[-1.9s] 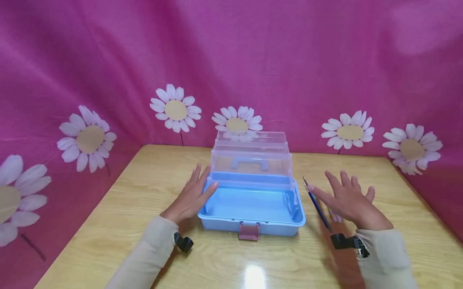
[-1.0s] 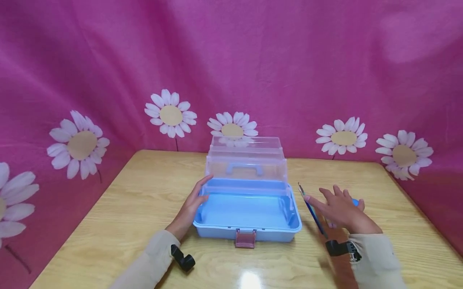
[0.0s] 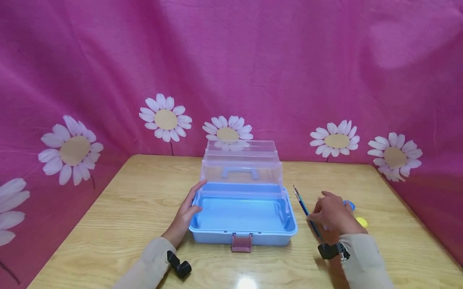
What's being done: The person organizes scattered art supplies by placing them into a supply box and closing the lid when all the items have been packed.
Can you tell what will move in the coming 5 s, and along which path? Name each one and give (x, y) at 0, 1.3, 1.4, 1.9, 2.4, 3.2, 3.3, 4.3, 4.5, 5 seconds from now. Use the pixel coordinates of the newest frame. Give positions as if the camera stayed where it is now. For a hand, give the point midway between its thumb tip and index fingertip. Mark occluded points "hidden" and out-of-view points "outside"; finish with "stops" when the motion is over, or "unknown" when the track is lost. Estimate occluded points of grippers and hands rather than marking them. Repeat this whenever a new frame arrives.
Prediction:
teal paintbrush: (305, 210) (304, 211) (305, 210) (305, 210) (306, 209) (308, 198) (308, 196) (308, 175) (307, 172) (299, 169)
right hand: (310, 215) (313, 219) (313, 219) (313, 219) (315, 218) (317, 204) (318, 202) (323, 187) (322, 184) (315, 181)

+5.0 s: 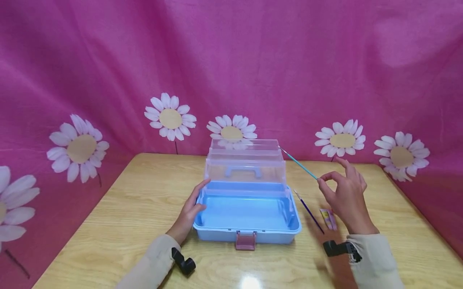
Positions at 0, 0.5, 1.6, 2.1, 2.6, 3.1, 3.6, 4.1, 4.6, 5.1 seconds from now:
teal paintbrush: (303, 168) (291, 167) (262, 188) (253, 200) (250, 208) (249, 215) (248, 220) stops
right hand: (320, 181) (311, 180) (284, 193) (278, 203) (273, 207) (269, 213) (267, 216) stops

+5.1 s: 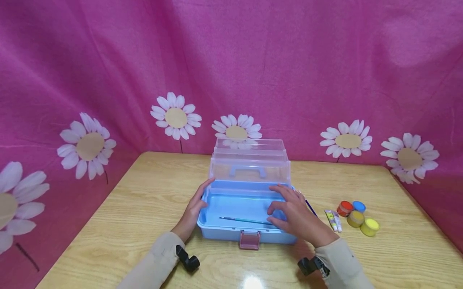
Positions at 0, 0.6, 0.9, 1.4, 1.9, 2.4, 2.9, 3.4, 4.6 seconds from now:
right hand: (270, 215) (275, 210) (280, 206) (288, 200) (300, 195) (306, 195) (314, 199) (319, 209) (320, 223)

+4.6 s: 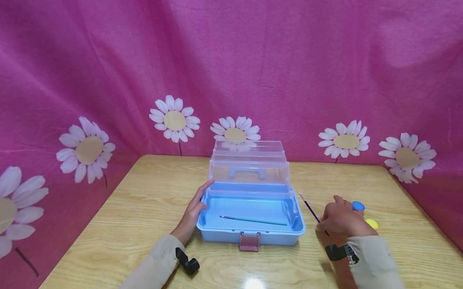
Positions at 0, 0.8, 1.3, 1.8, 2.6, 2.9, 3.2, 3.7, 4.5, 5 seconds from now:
dark blue paintbrush: (313, 213) (312, 212) (312, 212) (309, 215) (315, 207) (316, 205) (316, 201) (316, 192) (320, 185) (321, 178)
right hand: (320, 223) (324, 220) (323, 219) (321, 221) (323, 217) (323, 213) (324, 206) (325, 195) (330, 189) (333, 182)

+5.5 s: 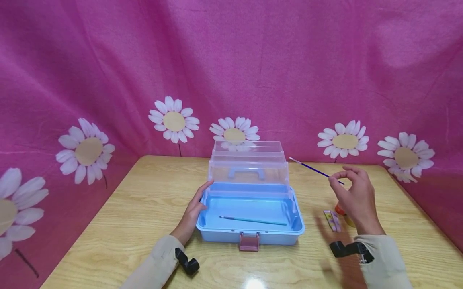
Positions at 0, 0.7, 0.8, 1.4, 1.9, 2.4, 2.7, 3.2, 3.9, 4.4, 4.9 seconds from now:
dark blue paintbrush: (317, 171) (298, 176) (295, 176) (285, 183) (279, 187) (272, 193) (270, 197) (268, 202) (266, 213) (264, 221) (264, 222)
right hand: (332, 177) (314, 180) (311, 180) (301, 184) (295, 187) (289, 193) (288, 195) (285, 200) (281, 208) (278, 214) (276, 218)

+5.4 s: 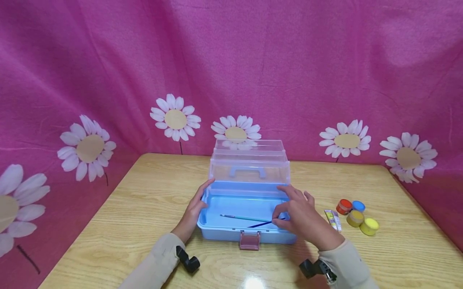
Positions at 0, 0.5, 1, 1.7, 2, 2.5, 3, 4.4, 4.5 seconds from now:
right hand: (274, 220) (273, 221) (274, 221) (273, 221) (273, 221) (273, 219) (273, 219) (281, 212) (282, 211)

